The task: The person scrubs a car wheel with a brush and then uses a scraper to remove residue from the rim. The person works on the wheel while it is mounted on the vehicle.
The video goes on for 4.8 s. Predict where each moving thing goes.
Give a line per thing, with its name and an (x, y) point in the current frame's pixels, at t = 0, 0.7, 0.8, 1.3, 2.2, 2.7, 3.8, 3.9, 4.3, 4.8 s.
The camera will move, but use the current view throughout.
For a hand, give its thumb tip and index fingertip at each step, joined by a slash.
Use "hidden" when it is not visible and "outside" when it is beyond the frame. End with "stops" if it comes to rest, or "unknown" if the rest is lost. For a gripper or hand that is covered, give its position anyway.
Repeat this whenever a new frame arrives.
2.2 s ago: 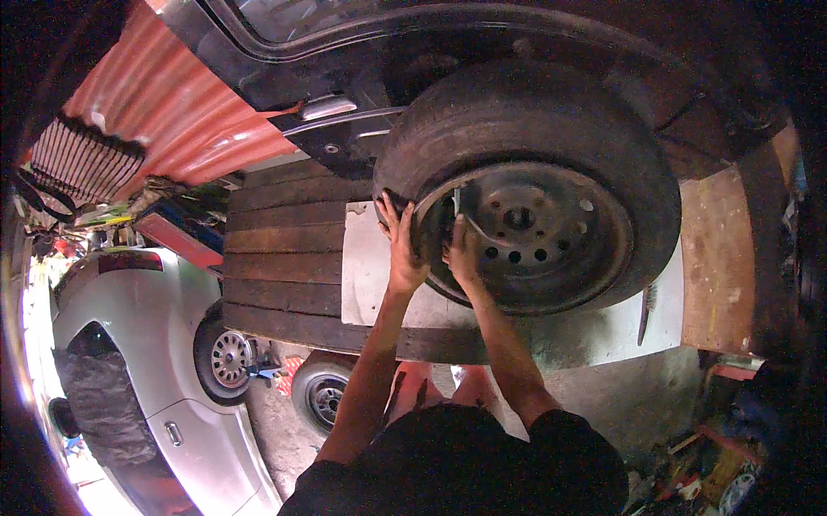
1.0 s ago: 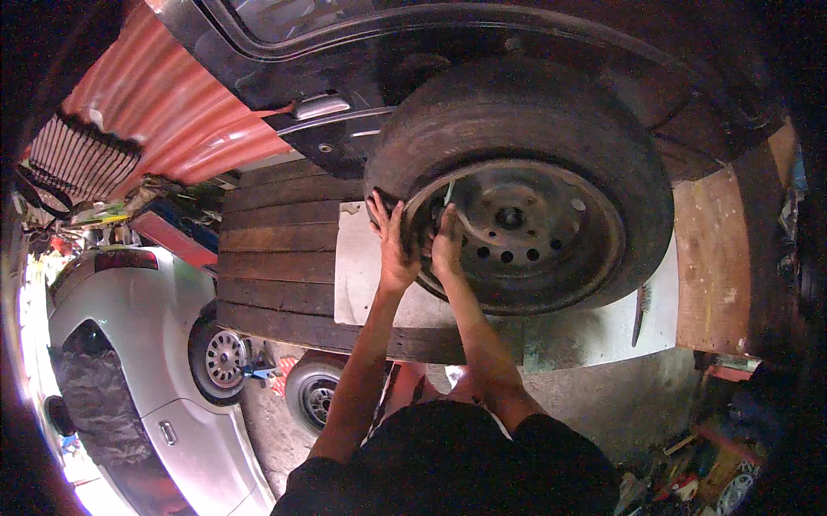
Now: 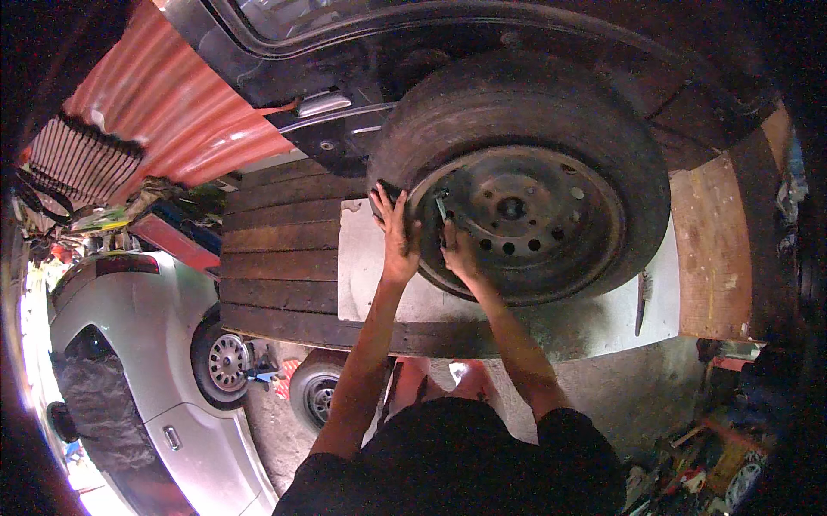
small brush with silver neck and dark handle: (445, 219) (454, 250) (452, 241) (451, 241) (466, 280) (453, 268) (493, 279) (510, 302) (537, 319) (479, 283)
left hand: (419, 219)/(406, 189) (407, 229)/(393, 195) (406, 230)/(392, 194) (404, 229)/(391, 193) (424, 255)/(384, 220) (421, 250)/(385, 218) (432, 256)/(385, 237) (437, 259)/(392, 249) (419, 237)/(376, 225) (430, 280)/(398, 267)
right hand: (440, 221)/(448, 215) (451, 247)/(450, 245) (450, 238)/(450, 238) (446, 242)/(454, 244) (465, 285)/(459, 271) (452, 273)/(445, 260) (493, 284)/(495, 271) (507, 307)/(511, 294) (533, 325)/(538, 311) (484, 297)/(481, 270)

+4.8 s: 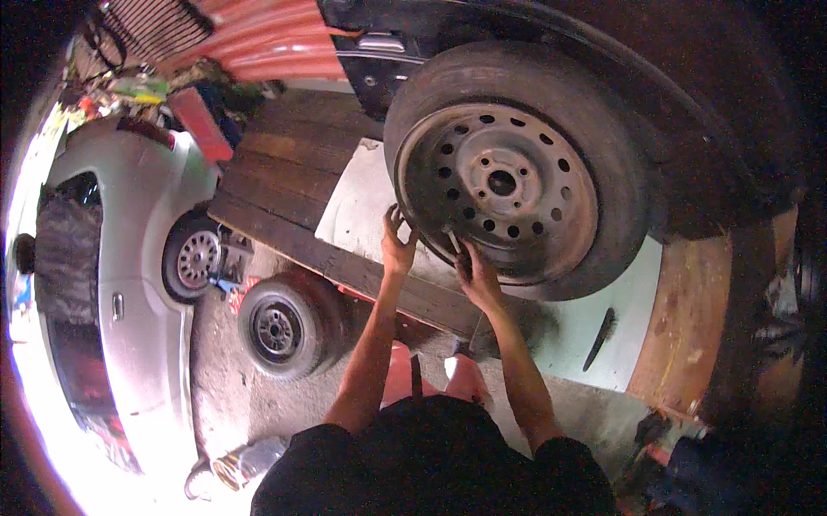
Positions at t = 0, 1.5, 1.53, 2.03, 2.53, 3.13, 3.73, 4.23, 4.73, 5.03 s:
small brush with silver neck and dark handle: (459, 250) (448, 247) (449, 249) (443, 228) (438, 211) (441, 230) (441, 228) (434, 228) (433, 190) (433, 186)
left hand: (417, 229)/(394, 203) (410, 266)/(405, 239) (407, 257)/(401, 234) (404, 207)/(405, 200) (403, 209)/(405, 200) (406, 208)/(406, 200) (406, 207)/(409, 198) (401, 194)/(406, 184) stops
right hand: (458, 266)/(465, 240) (454, 255)/(451, 241) (454, 256)/(451, 244) (447, 237)/(447, 226) (439, 225)/(442, 216) (439, 224)/(442, 214) (437, 224)/(441, 215) (434, 231)/(437, 220) (427, 205)/(432, 191) (426, 202)/(434, 191)

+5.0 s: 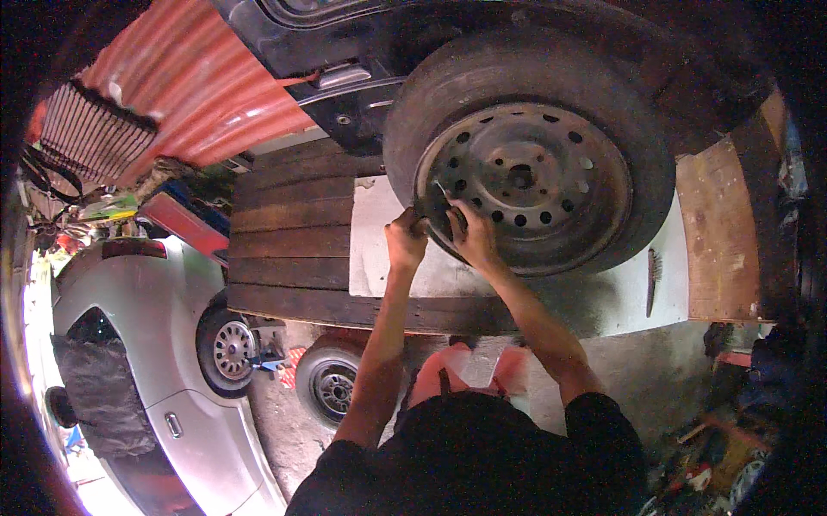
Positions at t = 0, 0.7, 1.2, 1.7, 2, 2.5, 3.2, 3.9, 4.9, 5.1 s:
small brush with silver neck and dark handle: (451, 205) (454, 216) (451, 207) (454, 230) (458, 182) (585, 239) (621, 237) (621, 224) (627, 236) (626, 237)
left hand: (424, 224)/(422, 214) (422, 223)/(421, 213) (420, 223)/(419, 217) (423, 227)/(423, 218) (424, 225)/(422, 215) (423, 187)/(411, 171) (411, 186)/(403, 171) (404, 194)/(397, 179) (420, 193)/(417, 185) (421, 197)/(418, 188)
right hand: (451, 223)/(454, 209) (463, 231)/(463, 220) (452, 218)/(453, 207) (448, 225)/(452, 216) (450, 192)/(455, 183) (564, 231)/(576, 229) (608, 230)/(614, 233) (610, 215)/(612, 216) (618, 220)/(628, 214) (617, 224)/(625, 222)

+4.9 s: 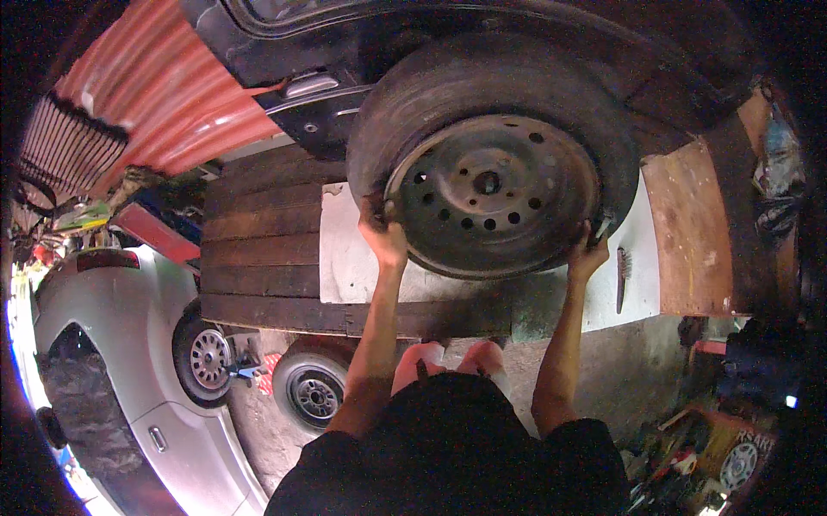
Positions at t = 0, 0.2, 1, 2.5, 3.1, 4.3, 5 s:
small brush with silver neck and dark handle: (597, 237) (596, 238) (546, 232) (508, 259) (493, 261) (564, 254) (475, 150)
left hand: (389, 200)/(386, 192) (390, 204)/(387, 195) (414, 261)/(382, 229) (418, 259)/(389, 230) (421, 264)/(388, 230) (461, 276)/(462, 241) (411, 224)/(382, 180)
right hand: (587, 222)/(598, 216) (587, 225)/(595, 223) (529, 265)/(535, 261) (502, 268)/(507, 260) (488, 286)/(497, 275) (565, 264)/(566, 241) (476, 159)/(481, 149)

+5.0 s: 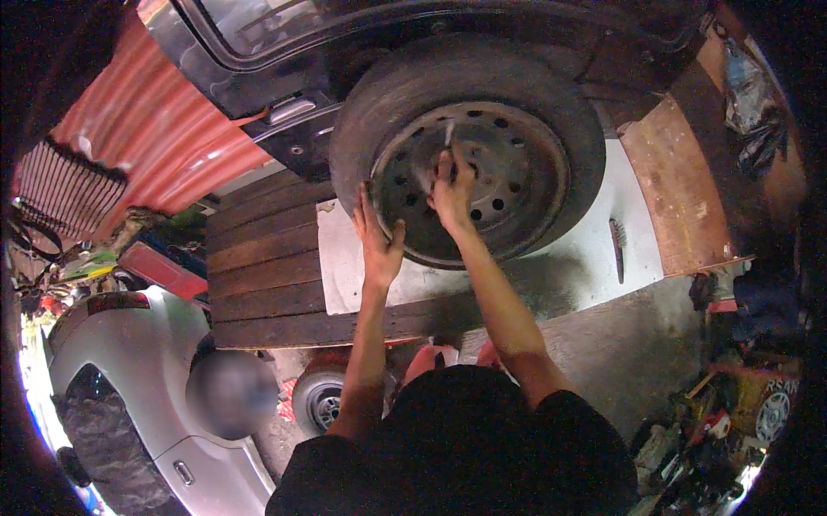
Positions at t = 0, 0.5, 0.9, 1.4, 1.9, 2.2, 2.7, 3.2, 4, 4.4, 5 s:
small brush with silver neck and dark handle: (447, 147) (478, 154) (477, 144) (408, 191) (463, 149) (441, 164) (415, 189) (440, 153) (431, 160) (418, 179) (444, 160)
right hand: (448, 155)/(452, 146) (455, 169)/(451, 168) (449, 162)/(447, 161) (412, 192)/(412, 187) (446, 168)/(441, 178) (431, 182)/(428, 183) (423, 185)/(427, 176) (424, 179)/(425, 169) (416, 186)/(421, 180) (412, 191)/(418, 181) (424, 173)/(435, 168)

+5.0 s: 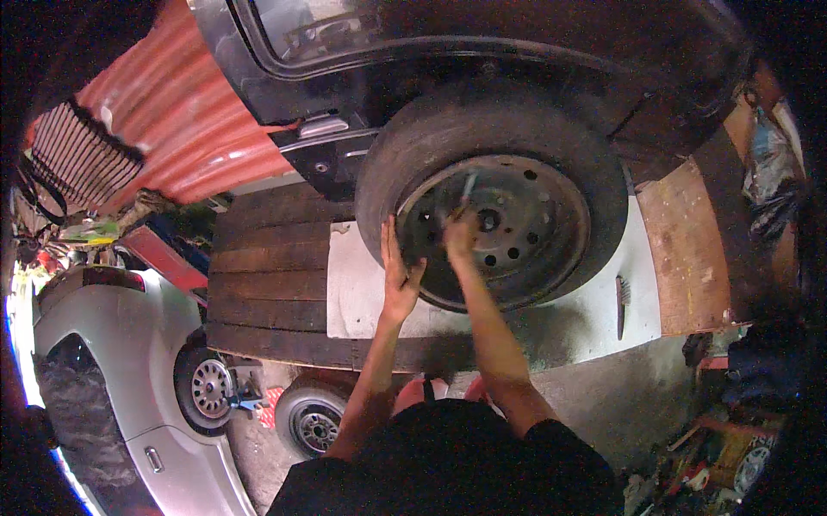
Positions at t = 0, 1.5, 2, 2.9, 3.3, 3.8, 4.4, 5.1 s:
small brush with silver neck and dark handle: (465, 201) (485, 196) (480, 197) (491, 192) (489, 186) (494, 187) (501, 190) (475, 192)
right hand: (444, 212)/(455, 208) (478, 200)/(492, 191) (472, 212)/(484, 199) (480, 200)/(489, 197) (476, 189)/(483, 192) (484, 191)/(492, 191) (490, 193)/(499, 196) (465, 198)/(470, 194)

